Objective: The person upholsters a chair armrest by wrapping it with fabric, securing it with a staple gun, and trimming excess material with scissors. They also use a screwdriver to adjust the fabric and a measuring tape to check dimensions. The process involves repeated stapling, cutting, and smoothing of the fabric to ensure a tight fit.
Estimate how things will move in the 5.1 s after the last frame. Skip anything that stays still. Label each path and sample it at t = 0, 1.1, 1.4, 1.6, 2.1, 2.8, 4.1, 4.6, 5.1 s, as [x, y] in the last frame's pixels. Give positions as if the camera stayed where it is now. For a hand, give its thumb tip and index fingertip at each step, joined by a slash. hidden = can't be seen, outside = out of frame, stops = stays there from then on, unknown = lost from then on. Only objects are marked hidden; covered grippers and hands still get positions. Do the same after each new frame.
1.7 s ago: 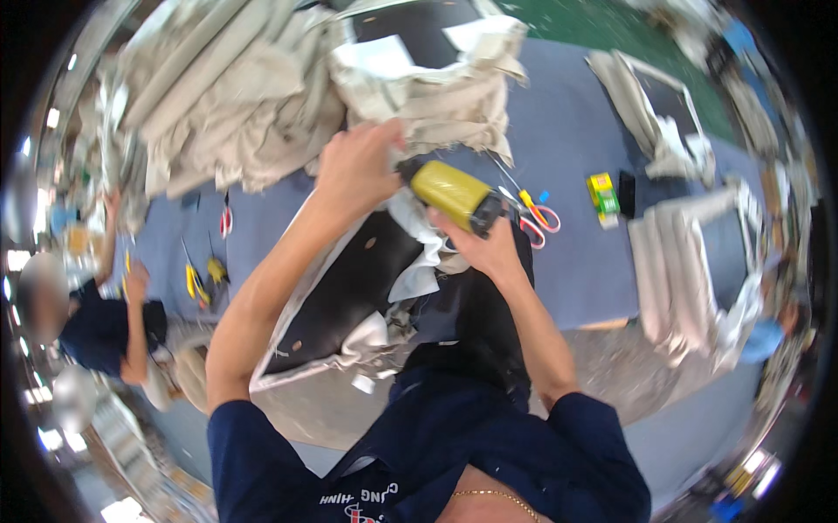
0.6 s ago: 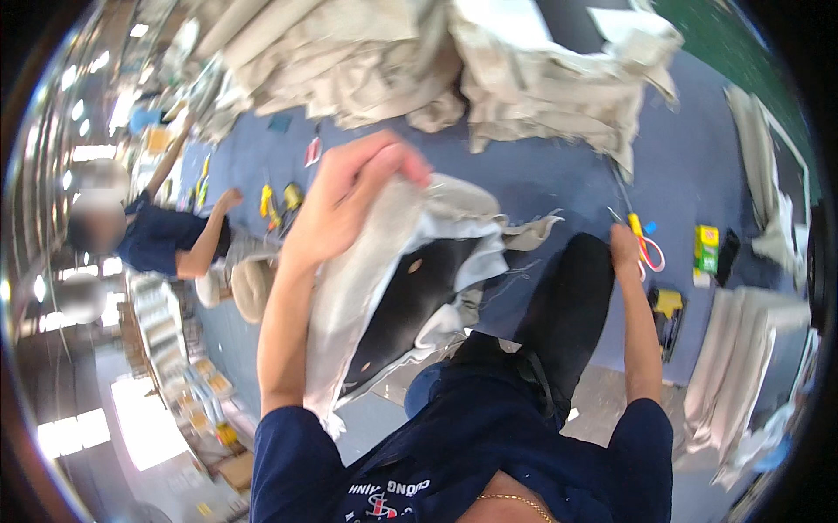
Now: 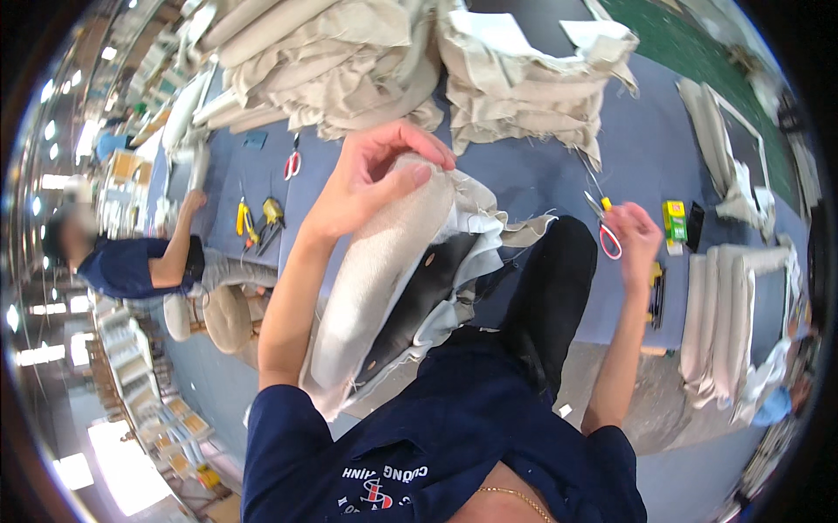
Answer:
beige fabric-covered chair cushion with black backing: [399, 281] [457, 290] [457, 293] [455, 296] [434, 301] [438, 332] [366, 345] [366, 333] [377, 302]
left hand: [428, 169]/[436, 164] [485, 237]/[494, 206] [487, 237]/[494, 205] [493, 236]/[496, 206] [485, 239]/[489, 213] [544, 264]/[517, 237] [385, 229]/[375, 223] [341, 258]/[297, 233] [370, 311]/[328, 265]
right hand: [626, 206]/[616, 202] [508, 259]/[511, 262] [503, 260]/[506, 264] [500, 247]/[492, 250] [497, 246]/[489, 257] [579, 258]/[585, 273] [437, 221]/[449, 232] [356, 197]/[366, 210] [582, 170]/[582, 174]

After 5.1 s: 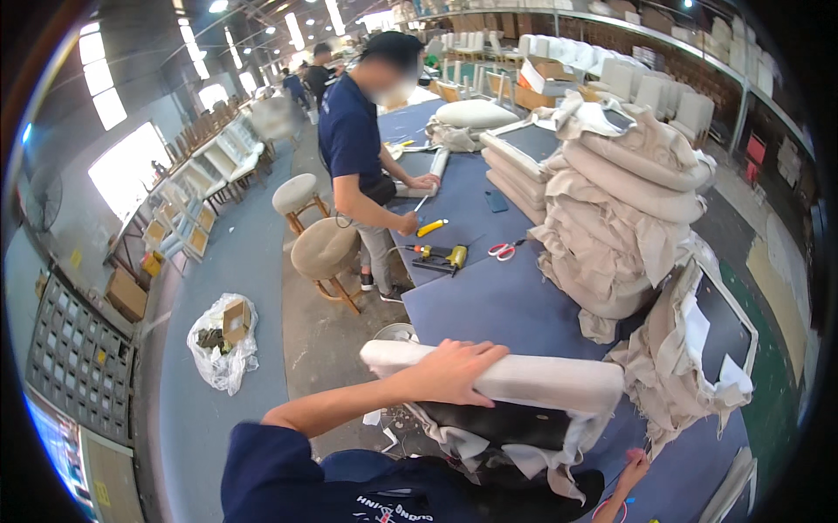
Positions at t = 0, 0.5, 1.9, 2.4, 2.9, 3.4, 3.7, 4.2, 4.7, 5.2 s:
beige fabric-covered chair cushion with black backing: [504, 405] [520, 422] [561, 459] [559, 471] [554, 481] [559, 483] [574, 438] [537, 380] [533, 377] [554, 381]
yellow and blue handled screwdriver: [638, 487] [629, 489] [722, 507] [714, 481] [727, 480] [729, 469] [713, 485] [682, 443] [689, 372] [700, 445]
left hand: [493, 404]/[508, 354] [503, 429]/[523, 381] [682, 446]/[650, 475] [682, 454]/[655, 481] [676, 469]/[659, 489] [669, 481]/[649, 501] [648, 431]/[654, 425] [578, 350]/[589, 309] [595, 347]/[605, 308] [568, 369]/[589, 325]
right hand: [639, 453]/[635, 456] [607, 497]/[627, 490] [714, 494]/[726, 488] [713, 477]/[722, 470] [701, 466]/[713, 457] [708, 464]/[720, 453] [701, 475]/[709, 468] [667, 421]/[678, 416] [687, 361]/[692, 362] [691, 436]/[693, 434]

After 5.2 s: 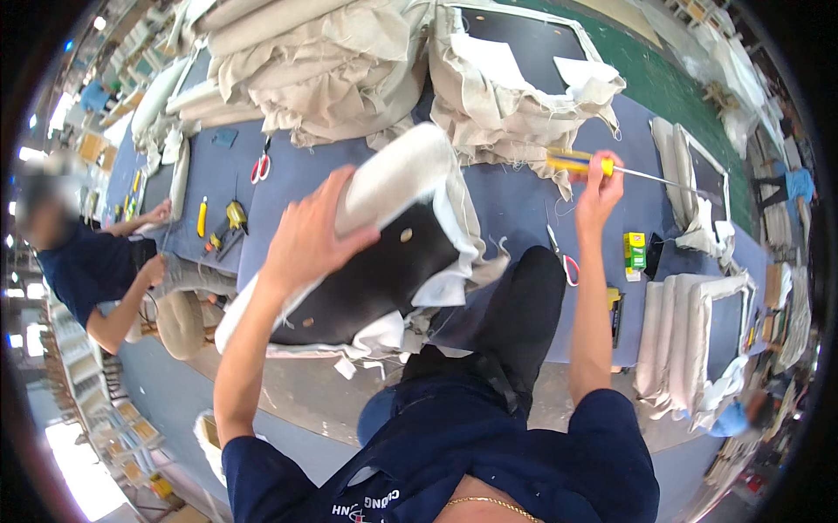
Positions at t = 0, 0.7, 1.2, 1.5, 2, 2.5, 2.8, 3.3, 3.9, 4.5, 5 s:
beige fabric-covered chair cushion with black backing: [373, 255] [451, 285] [510, 292] [503, 258] [463, 223] [435, 220] [436, 207] [444, 215] [434, 222] [412, 226] [412, 235]
yellow pneumatic staple gun: [613, 311] [613, 311] [613, 311] [611, 313] [606, 305] [588, 247] [567, 212] [580, 208] [556, 221] [541, 206] [527, 221]
yellow and blue handled screwdriver: [610, 167] [589, 276] stops
left hand: [375, 230]/[352, 172] [435, 311]/[453, 239] [481, 328]/[532, 258] [549, 251]/[579, 182] [574, 137]/[561, 144] [561, 126]/[544, 127] [551, 134]/[542, 112] [541, 154]/[576, 133] [514, 172]/[571, 129] [499, 134]/[497, 100] [471, 167]/[529, 122]
right hand: [589, 163]/[590, 158] [548, 249]/[547, 209] [609, 246]/[578, 232] [602, 290]/[621, 284] [597, 320]/[617, 303] [563, 246]/[571, 239] [539, 205]/[554, 199] [550, 202]/[563, 190] [524, 215]/[536, 203] [511, 200]/[522, 194] [495, 216]/[506, 206]

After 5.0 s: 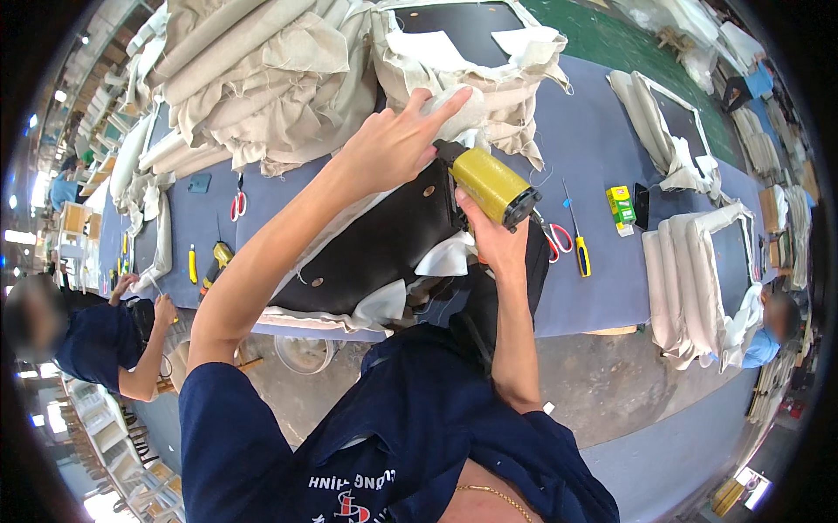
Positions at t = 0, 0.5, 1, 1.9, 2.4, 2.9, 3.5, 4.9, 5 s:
beige fabric-covered chair cushion with black backing: [380, 229] [377, 243] [341, 242] [349, 241] [340, 263] [340, 264] [339, 262] [322, 293] [327, 292]
yellow pneumatic staple gun: [488, 187] [501, 256] [435, 215] [427, 207] [449, 243] [410, 253] [386, 235] [351, 292] [354, 286]
left hand: [424, 151]/[467, 91] [420, 149]/[432, 131] [357, 123]/[375, 137] [364, 183]/[374, 115] [374, 216]/[387, 137] [345, 186]/[342, 161] [328, 214]/[327, 153] [291, 290]/[267, 253] [292, 293]/[268, 249]
right hand: [458, 192]/[468, 181] [463, 258]/[476, 242] [411, 223]/[425, 208] [404, 216]/[411, 199] [426, 259]/[434, 238] [396, 260]/[404, 246] [369, 247]/[379, 227] [347, 306]/[350, 291] [342, 300]/[346, 285]

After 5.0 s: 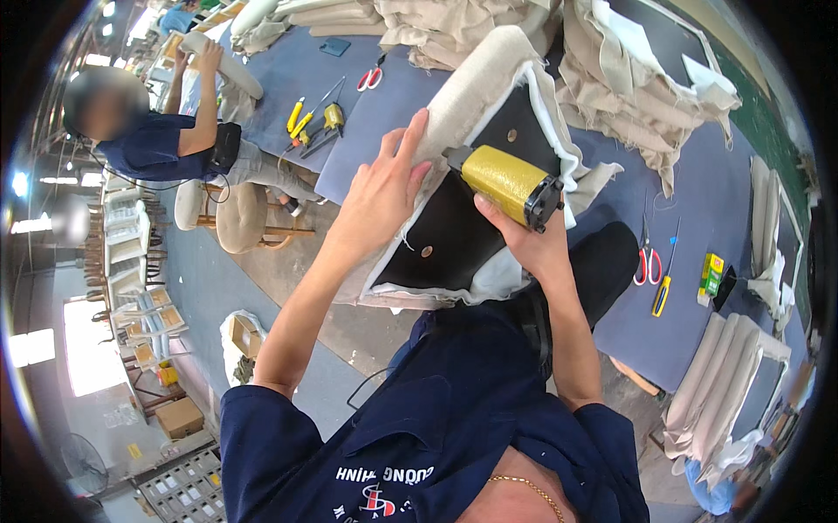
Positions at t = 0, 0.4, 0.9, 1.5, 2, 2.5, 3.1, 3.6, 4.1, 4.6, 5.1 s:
beige fabric-covered chair cushion with black backing: [458, 183] [464, 174] [450, 181] [458, 177] [449, 185] [437, 184] [445, 193] [506, 169] [514, 163] [493, 163] [492, 163]
yellow pneumatic staple gun: [508, 187] [480, 216] [489, 238] [458, 267] [450, 286] [442, 266] [416, 315] [557, 243] [549, 211] [574, 222] [569, 218]
left hand: [421, 167]/[420, 112] [419, 190]/[434, 119] [385, 165]/[407, 174] [400, 234]/[391, 169] [371, 236]/[378, 185] [363, 252]/[351, 211] [366, 284]/[368, 213] [420, 176]/[439, 156] [418, 147]/[445, 142] [418, 142]/[435, 147] [429, 140]/[444, 144]
right hand: [478, 197]/[485, 186] [468, 230]/[477, 214] [461, 258]/[480, 232] [450, 281]/[455, 257] [439, 299]/[442, 273] [430, 282]/[435, 263] [415, 330]/[416, 299] [513, 263]/[520, 235] [520, 238]/[528, 199] [526, 249]/[533, 209] [530, 242]/[537, 209]

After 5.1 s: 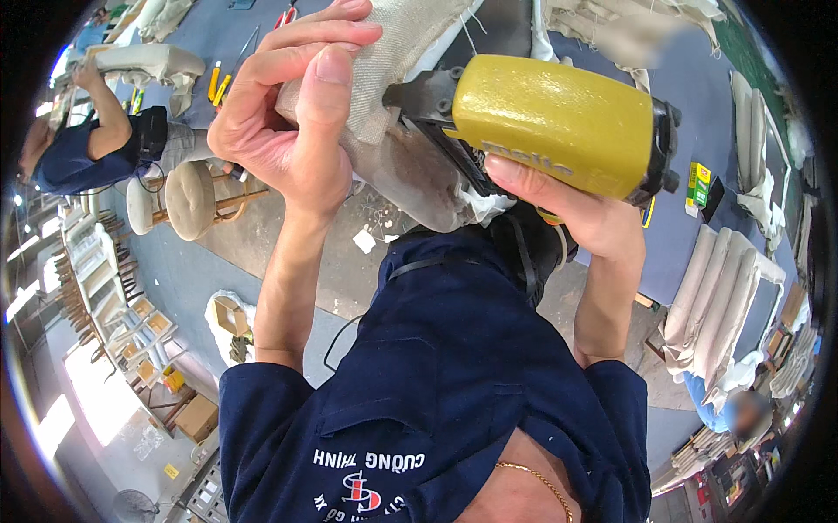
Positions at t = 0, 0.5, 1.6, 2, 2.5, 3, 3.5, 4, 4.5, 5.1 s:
beige fabric-covered chair cushion with black backing: [412, 65] [427, 56] [499, 70] [600, 153] [608, 151] [600, 180] [597, 177] [585, 141] [600, 112] [658, 137]
yellow pneumatic staple gun: [543, 128] [584, 149] [633, 255] [655, 277] [678, 287] [711, 256] [707, 252] [712, 196] [625, 212] [696, 287]
left hand: [309, 57]/[335, 57] [322, 95]/[388, 30] [494, 112]/outside [635, 177]/[673, 79] [725, 152]/[707, 144] [732, 166]/[709, 154] [730, 165]/[708, 150] [704, 112]/[692, 106] [562, 103]/[568, 1] [601, 193]/[647, 72]
right hand: [490, 169]/[494, 120] [548, 180]/[543, 153] [631, 244]/[634, 238] [653, 267]/[656, 267] [683, 279]/[688, 274] [714, 250]/[727, 231] [713, 255]/[726, 233] [689, 212]/[708, 196] [612, 216]/[623, 211] [595, 154]/[678, 93]

